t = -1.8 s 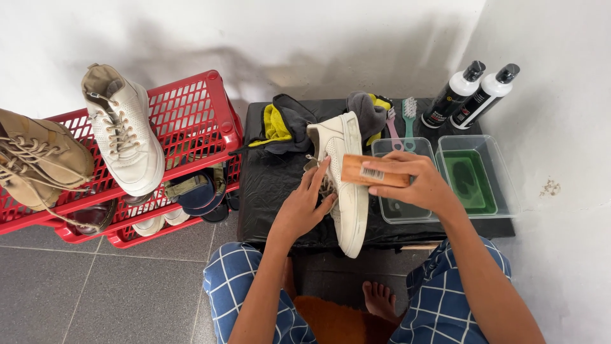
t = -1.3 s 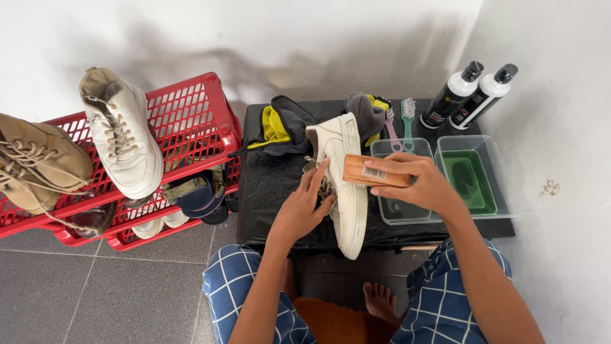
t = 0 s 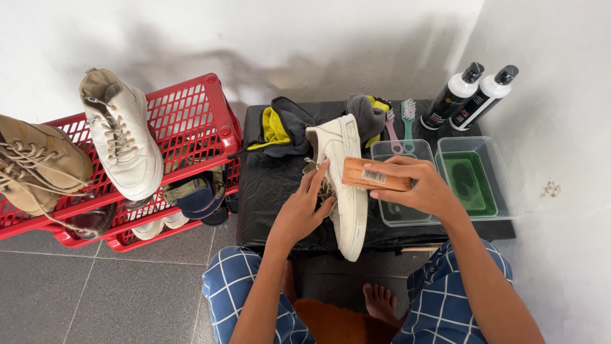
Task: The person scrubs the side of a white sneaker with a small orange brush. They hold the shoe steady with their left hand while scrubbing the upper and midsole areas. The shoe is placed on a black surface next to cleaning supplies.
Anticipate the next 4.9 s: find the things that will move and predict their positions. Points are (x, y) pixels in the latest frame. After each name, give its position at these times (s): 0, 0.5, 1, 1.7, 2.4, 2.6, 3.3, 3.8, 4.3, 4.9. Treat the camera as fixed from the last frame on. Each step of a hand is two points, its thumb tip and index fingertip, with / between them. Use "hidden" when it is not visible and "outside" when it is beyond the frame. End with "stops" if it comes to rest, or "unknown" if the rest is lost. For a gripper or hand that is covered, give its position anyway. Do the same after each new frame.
orange wooden brush: (376, 175) (376, 186) (377, 174) (378, 180) (379, 182) (377, 170) (377, 167) (374, 164) (371, 163) (370, 163)
right hand: (375, 196)/(369, 169) (374, 207)/(367, 181) (376, 194)/(370, 167) (376, 200)/(370, 171) (377, 203)/(369, 174) (375, 190)/(371, 161) (374, 184)/(371, 156) (370, 179)/(368, 151) stops

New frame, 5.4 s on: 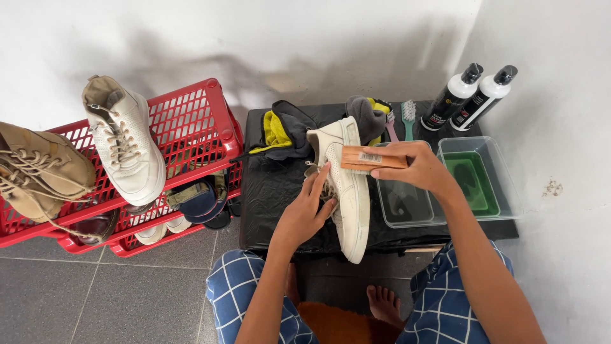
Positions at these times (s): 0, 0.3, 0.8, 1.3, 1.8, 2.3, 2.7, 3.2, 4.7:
right hand: (376, 175)/(371, 148) (366, 168)/(364, 142) (370, 181)/(364, 152) (365, 174)/(363, 145) (364, 171)/(364, 142) (366, 169)/(366, 139) (369, 174)/(369, 144) stops

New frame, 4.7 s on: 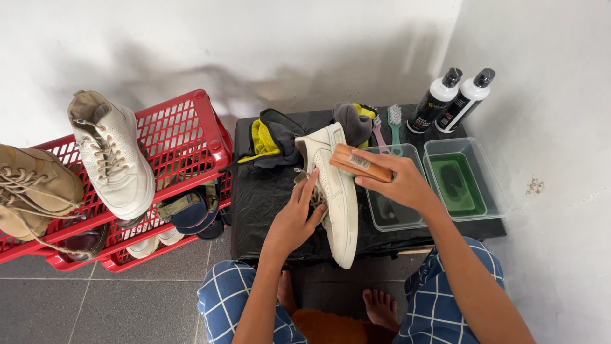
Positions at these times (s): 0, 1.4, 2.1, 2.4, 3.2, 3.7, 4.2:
orange wooden brush: (361, 164) (362, 166) (367, 173) (369, 180) (368, 178) (370, 189) (366, 178)
right hand: (359, 182)/(356, 150) (361, 183)/(357, 152) (366, 190)/(360, 161) (369, 198)/(361, 172) (371, 189)/(360, 168) (376, 195)/(365, 178) (367, 191)/(359, 170)

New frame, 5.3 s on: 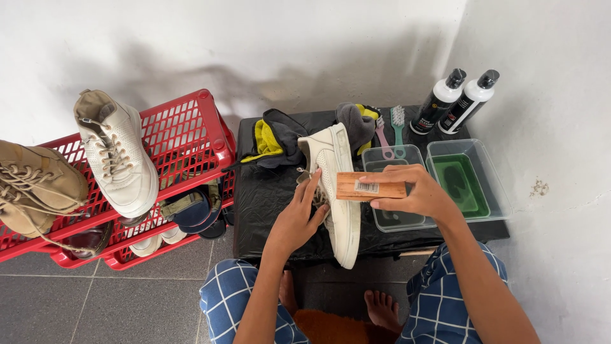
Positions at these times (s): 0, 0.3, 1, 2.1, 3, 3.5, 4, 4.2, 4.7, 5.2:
orange wooden brush: (370, 187) (370, 186) (369, 181) (370, 192) (369, 196) (370, 195) (371, 200) (369, 186) (365, 188) (359, 190)
left hand: (324, 205)/(318, 169) (324, 204)/(318, 169) (325, 206)/(318, 169) (325, 205)/(318, 169) (325, 205)/(318, 170) (324, 203)/(319, 170) (323, 206)/(318, 170) (322, 198)/(319, 168) (321, 175)/(316, 154) (316, 159)/(300, 146)
right hand: (374, 203)/(365, 180) (374, 203)/(366, 180) (371, 200)/(365, 169) (374, 211)/(365, 185) (375, 216)/(365, 190) (372, 216)/(366, 189) (375, 219)/(365, 194) (372, 204)/(364, 177) (368, 208)/(361, 178) (362, 211)/(354, 174)

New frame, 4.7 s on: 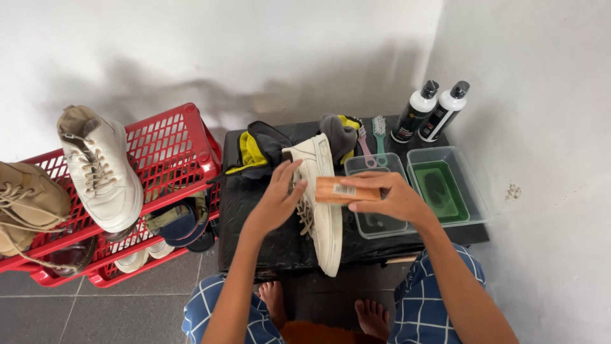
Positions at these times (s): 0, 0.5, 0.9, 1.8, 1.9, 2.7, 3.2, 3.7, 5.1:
orange wooden brush: (348, 190) (343, 193) (342, 187) (346, 181) (347, 183) (352, 178) (346, 172) (349, 177) (352, 167)
left hand: (306, 179)/(301, 158) (301, 164)/(287, 151) (302, 170)/(285, 154) (301, 169)/(279, 157) (304, 170)/(285, 161) (307, 171)/(291, 157) (309, 179)/(296, 162) (310, 182)/(298, 164) (311, 185)/(298, 164)
right hand: (352, 209)/(344, 181) (345, 212)/(338, 177) (345, 203)/(335, 171) (345, 200)/(337, 165) (348, 201)/(339, 167) (342, 185)/(337, 160) (339, 186)/(333, 154) (349, 195)/(339, 166) (355, 188)/(349, 158)

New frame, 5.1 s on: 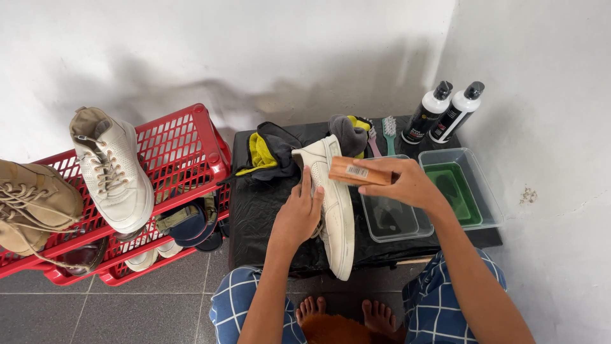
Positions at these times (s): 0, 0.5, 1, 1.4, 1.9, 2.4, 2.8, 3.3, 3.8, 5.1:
orange wooden brush: (360, 172) (353, 187) (356, 176) (356, 182) (354, 189) (354, 177) stops
left hand: (318, 189)/(305, 168) (318, 190)/(304, 169) (320, 193)/(304, 179) (318, 192)/(303, 180) (314, 196)/(299, 170) (314, 207)/(310, 179) (318, 197)/(302, 175) stops
right hand: (364, 193)/(358, 163) (361, 205)/(352, 176) (365, 194)/(361, 165) (367, 200)/(358, 174) (367, 206)/(357, 178) (362, 196)/(355, 166) stops

